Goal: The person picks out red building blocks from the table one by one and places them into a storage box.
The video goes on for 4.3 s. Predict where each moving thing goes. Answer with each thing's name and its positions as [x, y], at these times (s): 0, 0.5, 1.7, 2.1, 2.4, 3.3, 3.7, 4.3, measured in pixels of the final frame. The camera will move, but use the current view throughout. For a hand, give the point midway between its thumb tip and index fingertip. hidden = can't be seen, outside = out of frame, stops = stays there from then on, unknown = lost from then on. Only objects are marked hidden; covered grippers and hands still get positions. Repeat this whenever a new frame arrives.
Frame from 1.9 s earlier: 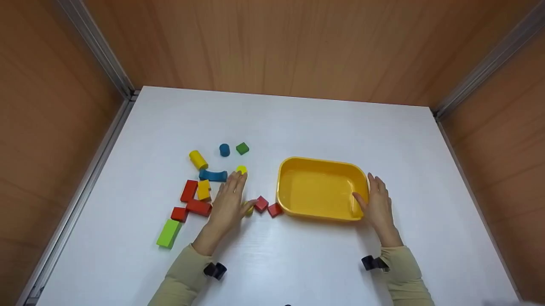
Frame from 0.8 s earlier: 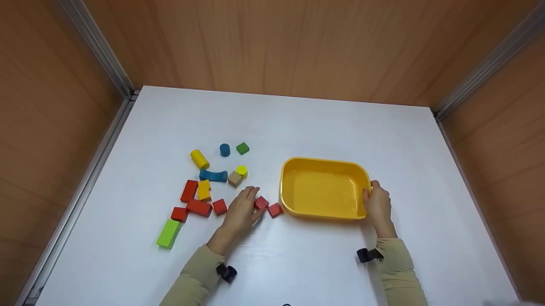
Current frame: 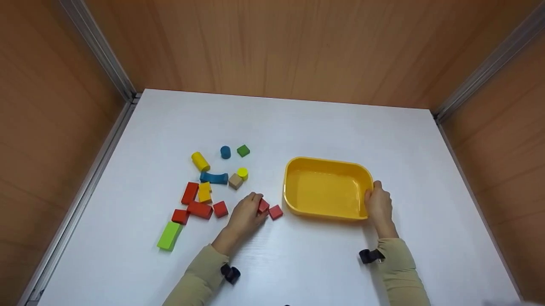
red cube block: [263, 206] [262, 205] [275, 198] [287, 193] [294, 191] [305, 193] [308, 195] [309, 198]
left hand: [262, 206] [261, 204] [273, 198] [286, 192] [291, 190] [301, 192] [303, 194] [303, 197]

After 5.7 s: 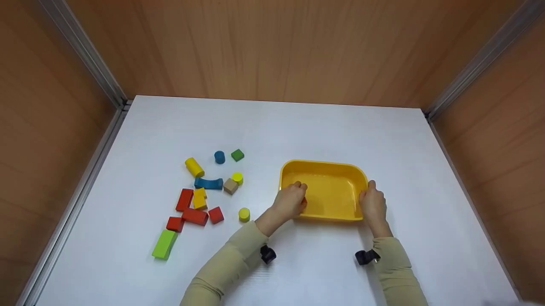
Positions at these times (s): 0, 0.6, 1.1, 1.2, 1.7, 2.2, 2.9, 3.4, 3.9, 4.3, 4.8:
left hand: [301, 197] [297, 191] [284, 198] [281, 200] [276, 211] [274, 216] [271, 218] [270, 218] [271, 215] [271, 213] [275, 206]

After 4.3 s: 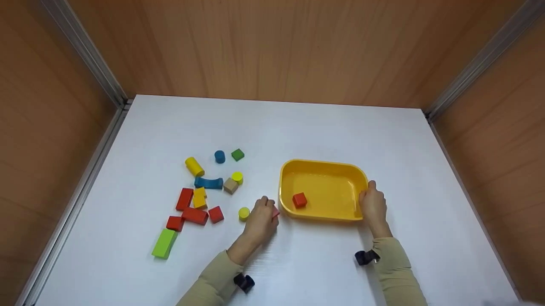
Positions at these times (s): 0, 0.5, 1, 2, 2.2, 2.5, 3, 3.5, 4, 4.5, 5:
red cube block: [275, 213] [277, 206] [287, 200] [309, 195] [314, 195] [318, 197] [326, 199] [327, 201] hidden hidden hidden
left hand: [271, 212] [275, 206] [284, 199] [304, 194] [308, 195] [313, 198] [320, 199] [321, 200] [319, 199] [319, 197] [321, 191]

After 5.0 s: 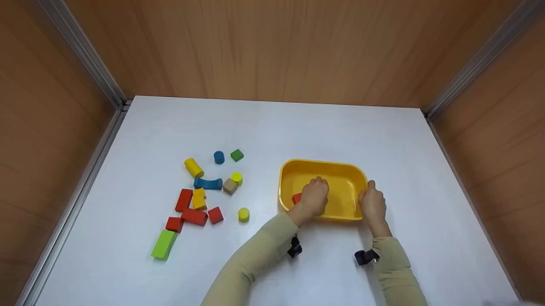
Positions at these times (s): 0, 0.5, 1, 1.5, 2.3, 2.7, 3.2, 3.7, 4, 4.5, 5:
red cube block: [215, 215] [215, 215] [215, 215] [215, 215] hidden hidden hidden hidden hidden hidden [234, 211]
left hand: [321, 191] [315, 186] [301, 186] [278, 192] [237, 205] [228, 209] [223, 217] [220, 218] [219, 219] [222, 219] [231, 210]

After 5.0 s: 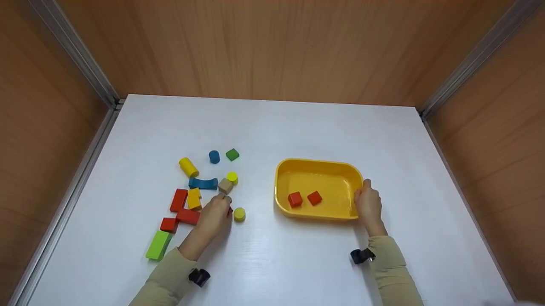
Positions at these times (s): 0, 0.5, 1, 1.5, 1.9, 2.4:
red cube block: [229, 211] [244, 200] [260, 189] [277, 180] [289, 178] hidden
left hand: [226, 210] [241, 201] [258, 189] [273, 180] [285, 178] [291, 178]

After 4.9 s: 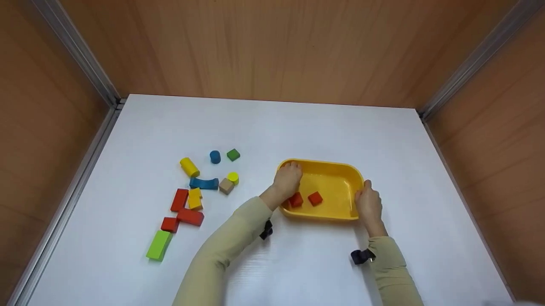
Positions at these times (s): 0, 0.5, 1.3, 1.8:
left hand: [294, 174] [290, 174] [261, 190] [239, 202]

